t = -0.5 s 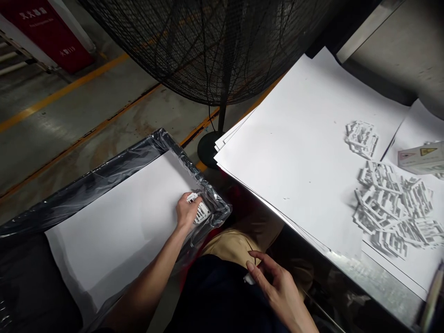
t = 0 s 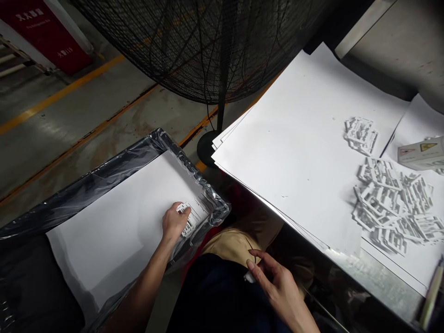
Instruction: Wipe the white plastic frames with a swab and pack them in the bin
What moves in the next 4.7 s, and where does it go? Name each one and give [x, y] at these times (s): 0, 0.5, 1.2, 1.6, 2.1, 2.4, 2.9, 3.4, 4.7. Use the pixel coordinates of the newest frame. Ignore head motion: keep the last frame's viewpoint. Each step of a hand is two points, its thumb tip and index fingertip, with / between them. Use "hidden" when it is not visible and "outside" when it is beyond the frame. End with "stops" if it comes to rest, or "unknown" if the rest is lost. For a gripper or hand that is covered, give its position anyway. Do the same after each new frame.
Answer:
stack of white plastic frames: [191, 216] [192, 216] [187, 218] [178, 226] [182, 225] stops
left hand: [188, 206]/[183, 206] [189, 204]/[183, 204] [180, 214]/[172, 215] [167, 225]/[163, 221] [176, 215]/[169, 217] [177, 213]/[171, 217] [169, 219]/[152, 220] [161, 229]/[149, 226] [171, 230]/[161, 221]

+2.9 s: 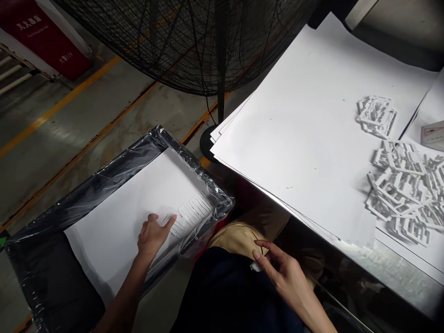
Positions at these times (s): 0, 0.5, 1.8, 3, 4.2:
left hand: [175, 214]/[159, 216] [168, 224]/[157, 221] [177, 225]/[168, 216] [188, 213]/[181, 207] [199, 202]/[193, 195]

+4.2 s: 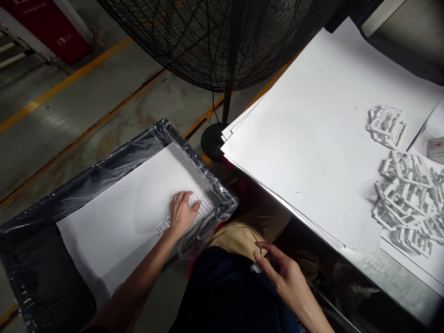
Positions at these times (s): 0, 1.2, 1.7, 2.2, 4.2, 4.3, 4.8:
stack of white plastic frames: [188, 214] [184, 218] [184, 228] hidden hidden hidden hidden
white swab: [256, 268] [257, 270] [266, 272] [353, 321] outside outside outside
left hand: [200, 201]/[195, 193] [173, 229]/[161, 222] unknown
right hand: [258, 253]/[256, 245] [258, 254]/[257, 247] [268, 259]/[263, 249] [366, 318]/[337, 296] outside outside outside

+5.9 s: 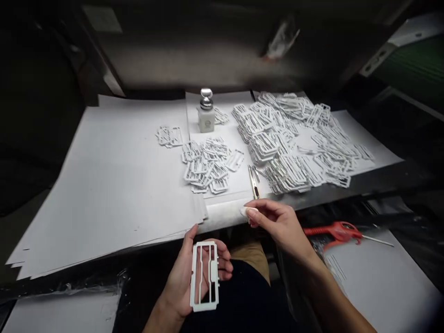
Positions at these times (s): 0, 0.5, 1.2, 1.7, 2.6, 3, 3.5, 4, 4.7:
white swab: [248, 213] [244, 233] [234, 235] [248, 234] [252, 262] [252, 251] [251, 253] [250, 241] [250, 246]
white plastic frame: [205, 276] [221, 273] [224, 269] [220, 268] [228, 249] [233, 241] [233, 231] [232, 229] [231, 223]
left hand: [202, 226]/[226, 246] [218, 233]/[242, 254] [223, 232]/[243, 256] [220, 230]/[242, 254] [221, 216]/[239, 225] [227, 211]/[244, 220] [225, 204]/[242, 211] [225, 204]/[240, 209] [223, 200]/[235, 200]
right hand: [249, 210]/[247, 208] [244, 232]/[241, 231] [235, 234]/[231, 235] [248, 232]/[244, 234] [252, 262]/[246, 266] [253, 253]/[247, 253] [251, 254]/[244, 257] [250, 242]/[245, 239] [248, 245]/[245, 247]

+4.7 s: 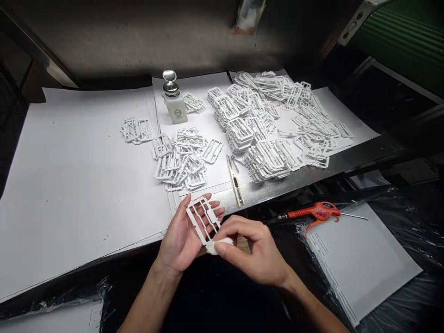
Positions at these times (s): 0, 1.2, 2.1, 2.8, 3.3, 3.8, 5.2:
white swab: [218, 245] [223, 213] [235, 249] [234, 245] [215, 249] [221, 238] [213, 231]
white plastic frame: [204, 221] [214, 237] [211, 228] [212, 228] [202, 226] [142, 145] [187, 247]
white plastic frame: [162, 146] [162, 146] [162, 146] [162, 146] [162, 146] [161, 147] [214, 255]
left hand: [194, 198]/[208, 196] [207, 215]/[223, 221] [205, 208]/[227, 207] [203, 208]/[226, 206] [189, 203]/[215, 203] [165, 144]/[150, 138] [209, 250]/[207, 235]
right hand: [216, 245]/[213, 247] [224, 214]/[219, 216] [236, 250]/[230, 253] [236, 249]/[229, 250] [215, 247]/[211, 250] [223, 236]/[219, 243] [218, 230]/[212, 229]

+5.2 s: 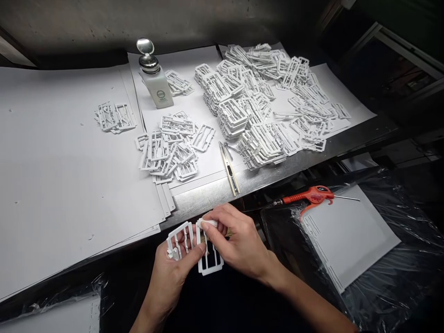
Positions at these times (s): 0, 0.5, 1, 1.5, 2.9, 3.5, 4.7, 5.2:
white swab: [207, 224] [223, 222] [233, 244] [240, 245] [239, 238] [226, 215] [221, 259] [231, 252]
white plastic frame: [180, 242] [180, 238] [185, 234] [184, 233] [199, 237] [202, 240] [205, 233] [204, 232]
white plastic frame: [210, 248] [209, 241] [211, 232] [212, 230] [205, 239] [208, 243] [211, 235] [211, 234]
left hand: [204, 243]/[202, 228] [207, 237]/[201, 225] [210, 229]/[205, 220] [210, 227]/[204, 218] [194, 223]/[217, 215] [200, 225]/[219, 221] [202, 220]/[219, 211] [201, 220]/[216, 210]
right hand: [212, 224]/[205, 223] [222, 222]/[218, 225] [230, 249]/[225, 251] [238, 241]/[237, 248] [235, 239]/[234, 241] [224, 214]/[221, 214] [227, 260]/[221, 259] [236, 253]/[227, 249]

